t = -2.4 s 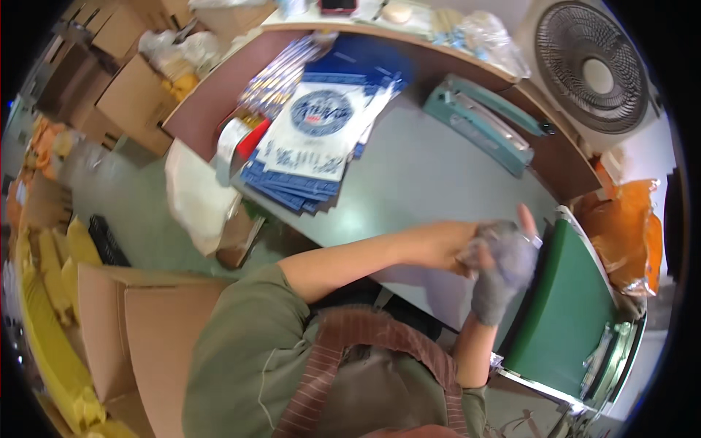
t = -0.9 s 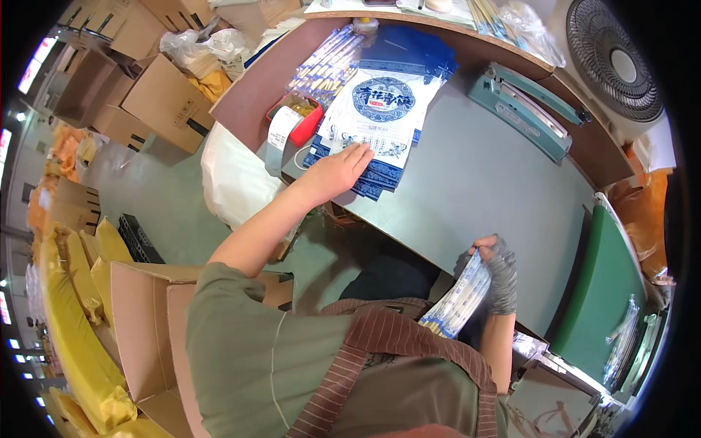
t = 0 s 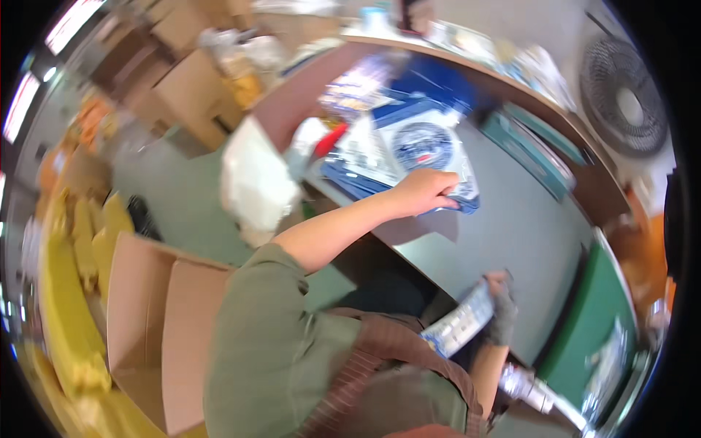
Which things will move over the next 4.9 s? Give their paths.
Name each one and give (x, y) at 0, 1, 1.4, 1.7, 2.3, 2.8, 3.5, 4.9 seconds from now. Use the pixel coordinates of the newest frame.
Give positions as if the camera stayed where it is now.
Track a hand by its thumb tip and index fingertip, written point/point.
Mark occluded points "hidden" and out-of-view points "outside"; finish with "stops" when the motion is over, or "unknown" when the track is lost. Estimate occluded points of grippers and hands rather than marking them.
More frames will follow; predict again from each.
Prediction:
blue and white printed plastic bag: (425, 153) (476, 229) (499, 205) (498, 243) (546, 197) (542, 190) (485, 198) (470, 200)
bundle of wrapped chopsticks: (462, 320) (436, 322) (464, 283) (442, 289) hidden hidden hidden hidden
bundle of wrapped chopsticks: (606, 367) (606, 367) (606, 367) (606, 367) (606, 367) (606, 367) (606, 367) (554, 277)
left hand: (454, 207)/(439, 192) (463, 281)/(474, 276) (460, 255)/(475, 247) (430, 251)/(450, 243) (550, 112)/(563, 121) (555, 130)/(552, 126) (454, 235)/(469, 221) (517, 297)/(539, 272)
right hand: (492, 282)/(487, 278) (448, 290)/(454, 276) (489, 271)/(501, 258) (479, 283)/(494, 262) (604, 171)/(598, 170) (589, 173)/(583, 180) (605, 338)/(614, 337) (544, 269)/(578, 243)

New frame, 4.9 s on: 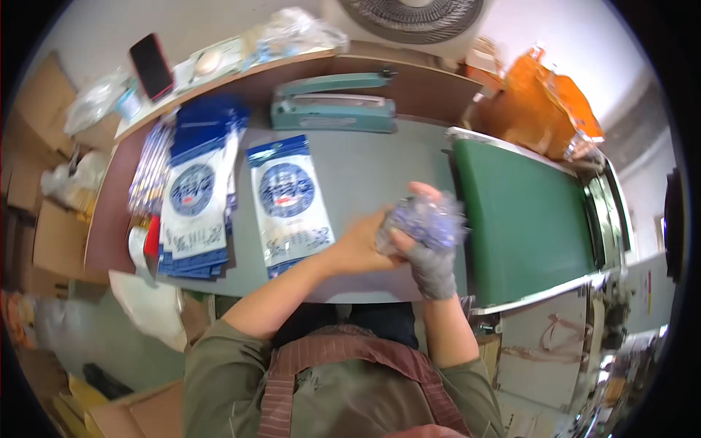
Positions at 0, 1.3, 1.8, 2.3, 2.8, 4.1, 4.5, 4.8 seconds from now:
blue and white printed plastic bag: (193, 203) (199, 182) (352, 202) (367, 197) (363, 256) (410, 203) (367, 145) (277, 149)
bundle of wrapped chopsticks: (422, 224) (336, 328) (395, 338) (383, 330) (368, 347) hidden hidden hidden
left hand: (400, 263)/(410, 224) (203, 203)/(209, 209) (377, 251)/(384, 241) (376, 260)/(381, 245) (370, 333)/(381, 326) (405, 200)/(393, 179) (325, 87)/(312, 81) (258, 227)/(272, 209)
right hand: (389, 237)/(424, 177) (364, 261)/(359, 261) (394, 274)/(391, 271) (366, 274)/(377, 255) (375, 331)/(396, 312) (475, 155)/(455, 135) (423, 68)/(417, 70) (349, 215)/(335, 198)

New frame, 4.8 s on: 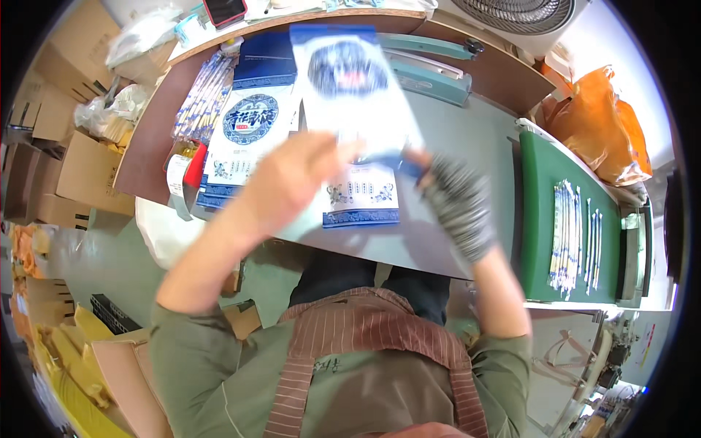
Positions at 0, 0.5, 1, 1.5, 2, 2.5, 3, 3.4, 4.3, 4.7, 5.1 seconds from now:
blue and white printed plastic bag: (359, 184) (334, 240) (311, 289) (235, 369) (206, 397) (157, 379) hidden hidden hidden hidden hidden
blue and white printed plastic bag: (355, 93) (360, 147) (355, 256) (116, 341) (209, 366) (154, 356) hidden hidden hidden hidden hidden
bundle of wrapped chopsticks: (570, 235) (570, 235) (570, 235) (570, 235) (570, 235) (570, 235) (570, 235) (524, 218) (416, 178) (452, 118) (438, 198)
left hand: (330, 167)/(354, 149) (337, 216)/(349, 197) (362, 372)/(362, 357) (108, 371)/(108, 347) (198, 365)/(208, 360) (111, 350)/(113, 346) (239, 287)/(249, 259) (504, 208)/(493, 172) (410, 141)/(398, 144) (457, 198)/(417, 105) (433, 253)/(442, 226)
right hand: (424, 173)/(413, 153) (396, 226)/(390, 209) (366, 254)/(355, 254) (106, 338)/(96, 308) (182, 361)/(169, 346) (175, 368)/(161, 360) (406, 297)/(411, 289) (472, 246)/(501, 228) (427, 165)/(442, 157) (417, 146)/(438, 118) (427, 187)/(479, 128)

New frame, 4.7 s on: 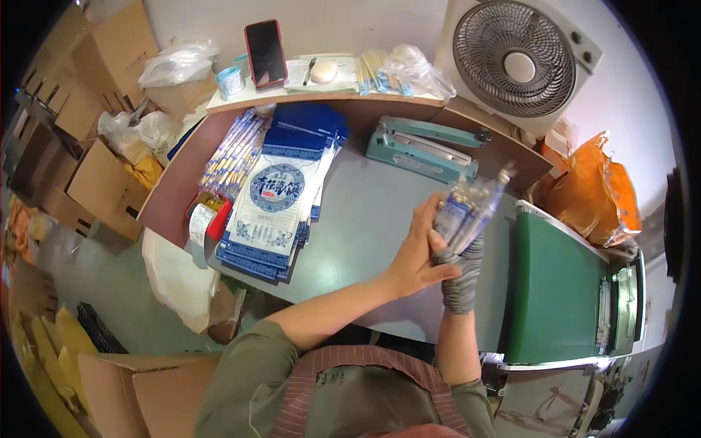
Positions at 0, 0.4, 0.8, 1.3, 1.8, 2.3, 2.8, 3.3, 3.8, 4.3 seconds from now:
blue and white printed plastic bag: (273, 201) (273, 201) (273, 201) (278, 188) (300, 184) (390, 263) (415, 289) (426, 267) (473, 226) (462, 246)
bundle of wrapped chopsticks: (462, 217) (440, 281) (393, 334) (379, 337) (391, 345) (419, 356) (396, 373) (403, 340) (492, 286) hidden
left hand: (458, 279)/(432, 197) (433, 324)/(441, 301) (297, 278)/(300, 262) (268, 236)/(262, 234) (324, 231)/(317, 226) (402, 312)/(412, 304) (393, 355)/(411, 347) (373, 312)/(378, 300) (443, 237)/(439, 233) (441, 193)/(452, 182)
right hand: (430, 234)/(448, 208) (435, 271)/(482, 220) (404, 291)/(402, 288) (396, 292)/(393, 290) (405, 301)/(401, 299) (410, 313)/(412, 302) (385, 367)/(405, 345) (420, 324)/(435, 304) (500, 259)/(498, 241) (521, 233)/(507, 213)

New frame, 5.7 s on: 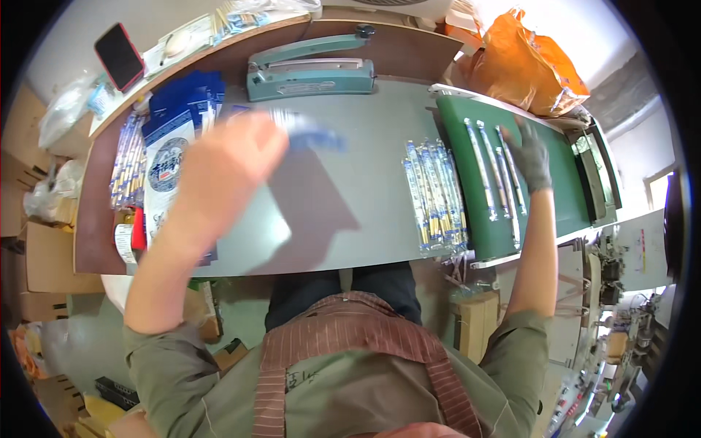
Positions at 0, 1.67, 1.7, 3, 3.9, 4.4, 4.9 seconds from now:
blue and white printed plastic bag: (291, 129) (272, 181) stops
blue and white printed plastic bag: (168, 173) (168, 173) (168, 173) (137, 193) (196, 179) (347, 176) (352, 184)
bundle of wrapped chopsticks: (437, 197) (411, 160) (419, 162) (330, 284) (382, 295) (412, 298) (374, 281)
left hand: (264, 148)/(265, 142) (402, 198)/(373, 116) (401, 203)/(374, 121) (176, 219)/(172, 220) (233, 153)/(247, 151) (371, 220)/(379, 206) (359, 227)/(358, 206)
right hand: (505, 133)/(514, 121) (381, 178)/(412, 126) (385, 177)/(417, 127) (329, 221)/(329, 224) (386, 238)/(384, 238) (419, 245)/(413, 243) (360, 230)/(359, 222)

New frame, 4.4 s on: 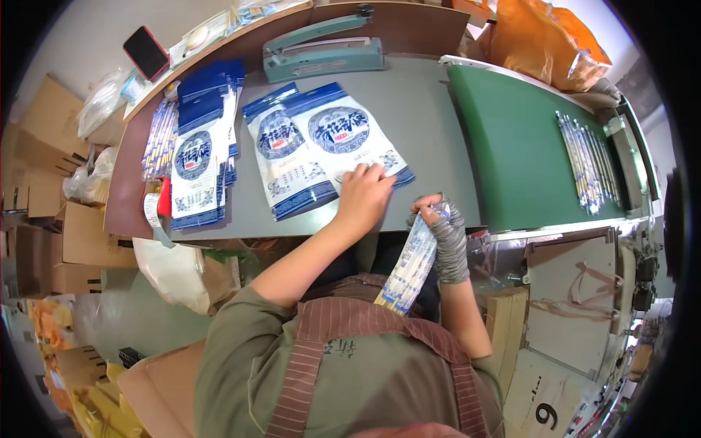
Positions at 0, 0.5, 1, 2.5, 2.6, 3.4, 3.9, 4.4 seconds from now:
blue and white printed plastic bag: (346, 138) (354, 147) (370, 157) (407, 181) (409, 204) (365, 113) (253, 124) (259, 141)
bundle of wrapped chopsticks: (411, 265) (377, 247) (374, 264) (374, 262) (363, 288) hidden hidden hidden
left hand: (383, 190)/(392, 176) (372, 198)/(371, 177) (370, 213)/(376, 201) (344, 242)/(366, 218) (339, 259)/(361, 239) (305, 52)/(336, 42) (274, 194)/(278, 173) (286, 205)/(285, 191)
right hand: (423, 211)/(419, 209) (367, 195)/(369, 189) (368, 233)/(381, 208) (390, 233)/(406, 202) (380, 253)/(392, 228) (421, 70)/(411, 59) (332, 166)/(314, 155) (364, 165)/(346, 178)

